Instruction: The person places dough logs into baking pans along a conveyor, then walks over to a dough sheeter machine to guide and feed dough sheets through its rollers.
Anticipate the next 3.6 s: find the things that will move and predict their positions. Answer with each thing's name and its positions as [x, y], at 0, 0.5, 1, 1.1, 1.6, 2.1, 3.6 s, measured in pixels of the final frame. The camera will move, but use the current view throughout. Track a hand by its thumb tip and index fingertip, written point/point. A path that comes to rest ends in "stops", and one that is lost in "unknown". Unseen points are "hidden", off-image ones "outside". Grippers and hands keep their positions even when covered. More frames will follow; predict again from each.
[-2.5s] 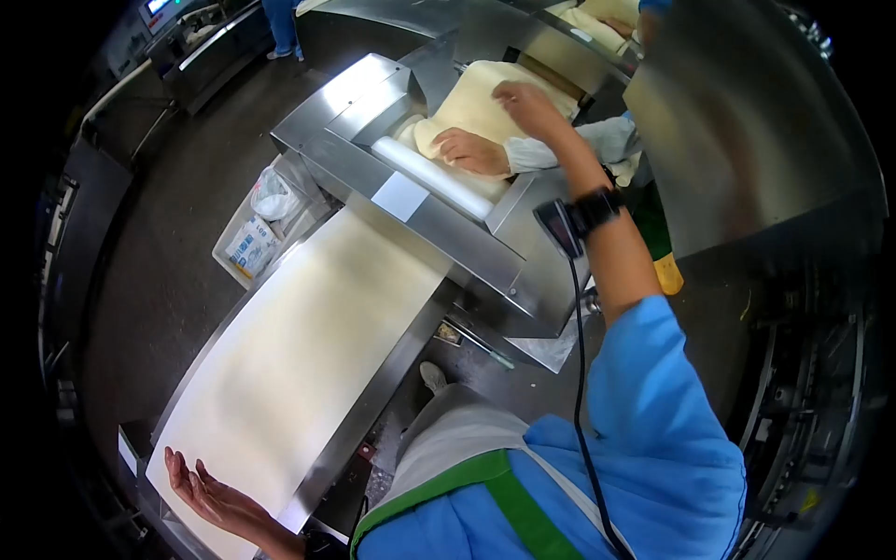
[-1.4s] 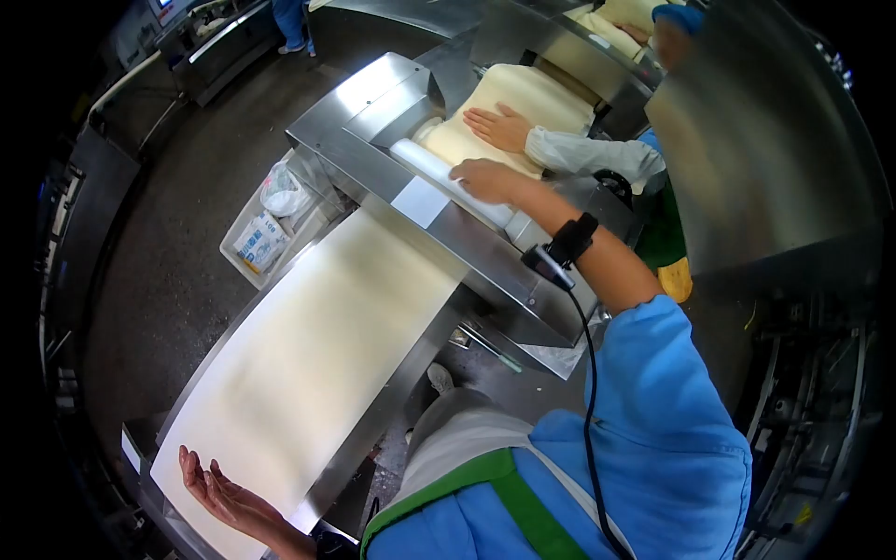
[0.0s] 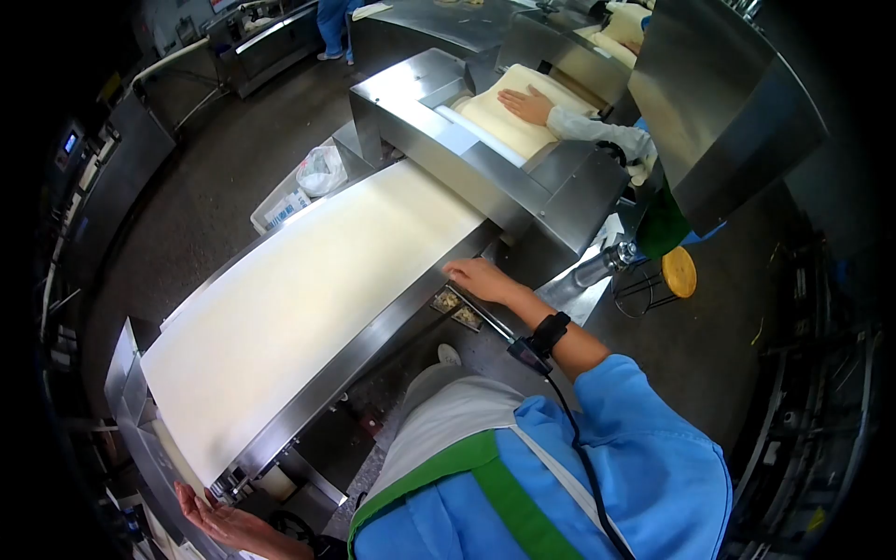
right hand: [452, 275]/[447, 269] [451, 278]/[446, 274] [438, 280]/[429, 270] [437, 281]/[428, 269] [445, 283]/[436, 269] [448, 285]/[439, 272] [410, 226]/[422, 206]

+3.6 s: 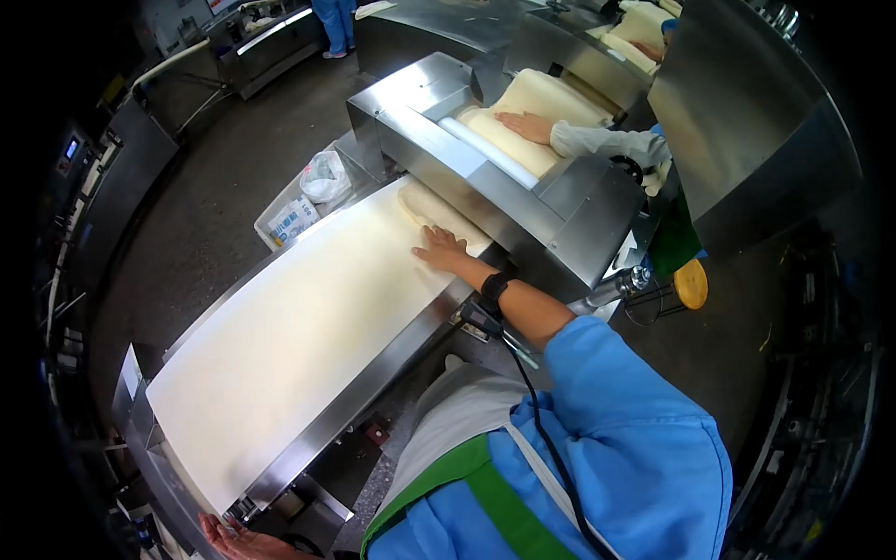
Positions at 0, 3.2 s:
left hand: [229, 537]/[213, 522] outside
right hand: [414, 252]/[427, 228] [397, 373]/[395, 354]

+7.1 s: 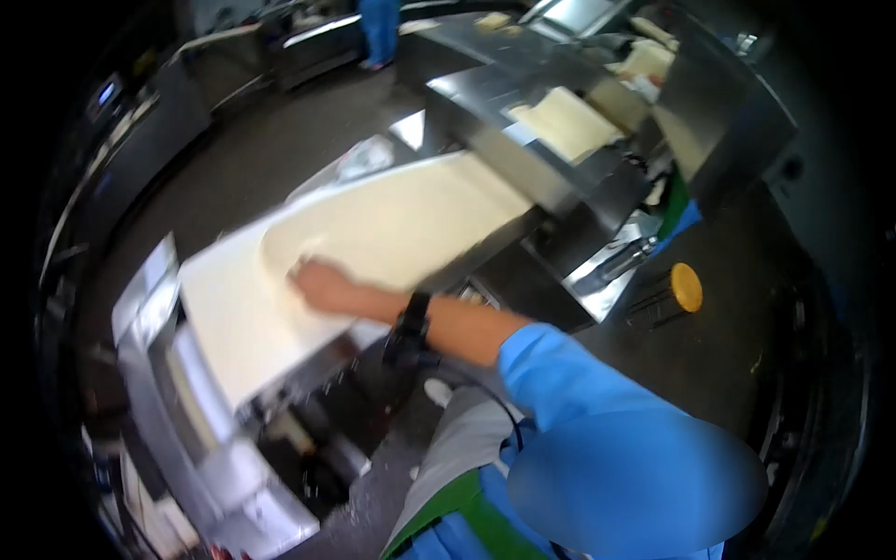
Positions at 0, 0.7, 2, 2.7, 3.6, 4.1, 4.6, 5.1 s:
long pale dough sheet: [392, 227] [356, 249] [323, 264] [271, 297] [247, 308] [248, 316] [240, 324] [230, 330]
left hand: outside outside [200, 312]/[206, 292] [168, 321]/[177, 304] [180, 343]/[187, 337] [182, 356]/[189, 348] [176, 367]/[181, 361] [163, 380]/[170, 378]
right hand: [308, 294]/[295, 282] [282, 294]/[272, 283] [254, 351]/[245, 342] [216, 361]/[212, 348] [202, 403]/[201, 400] [204, 414]/[206, 413] [214, 425]/[213, 423] [160, 386]/[155, 345]

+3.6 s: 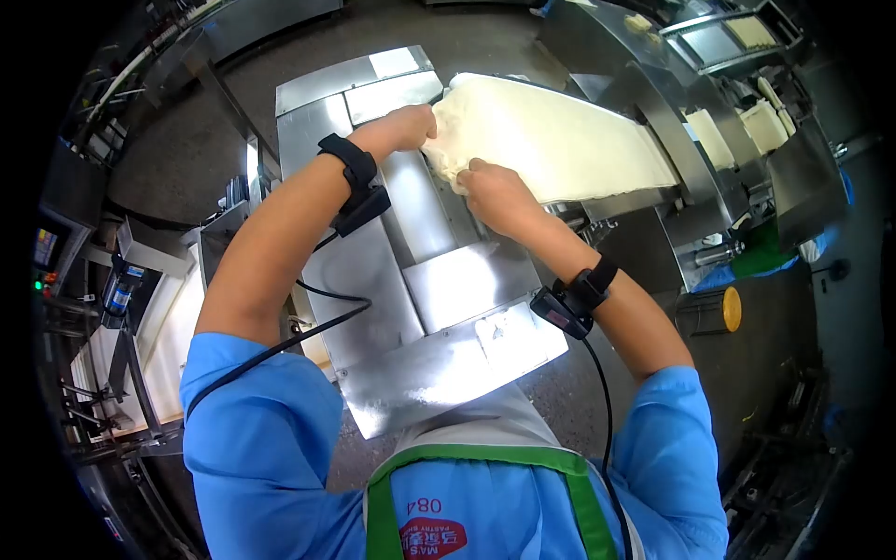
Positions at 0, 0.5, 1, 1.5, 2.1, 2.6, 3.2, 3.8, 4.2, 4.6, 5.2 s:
long pale dough sheet: [539, 140] [530, 147] [516, 150] [509, 149] [511, 143] [508, 147] [510, 130] stops
left hand: [421, 137]/[427, 137] [406, 153]/[412, 151] [395, 160]/[397, 158] [374, 163]/[380, 167] [293, 310]/[305, 280] [306, 360]/[317, 329] [283, 463]/[283, 439] [249, 558]/[239, 542] outside/[201, 553] [192, 550]/[187, 538] [166, 529]/[160, 515]
right hand: [476, 192]/[473, 190] [444, 212]/[441, 213] [434, 232]/[425, 232] [398, 159]/[411, 118] [414, 140]/[443, 124] [441, 208]/[447, 181] [290, 194]/[332, 170] [258, 471]/[259, 433] [270, 468]/[285, 435] unknown

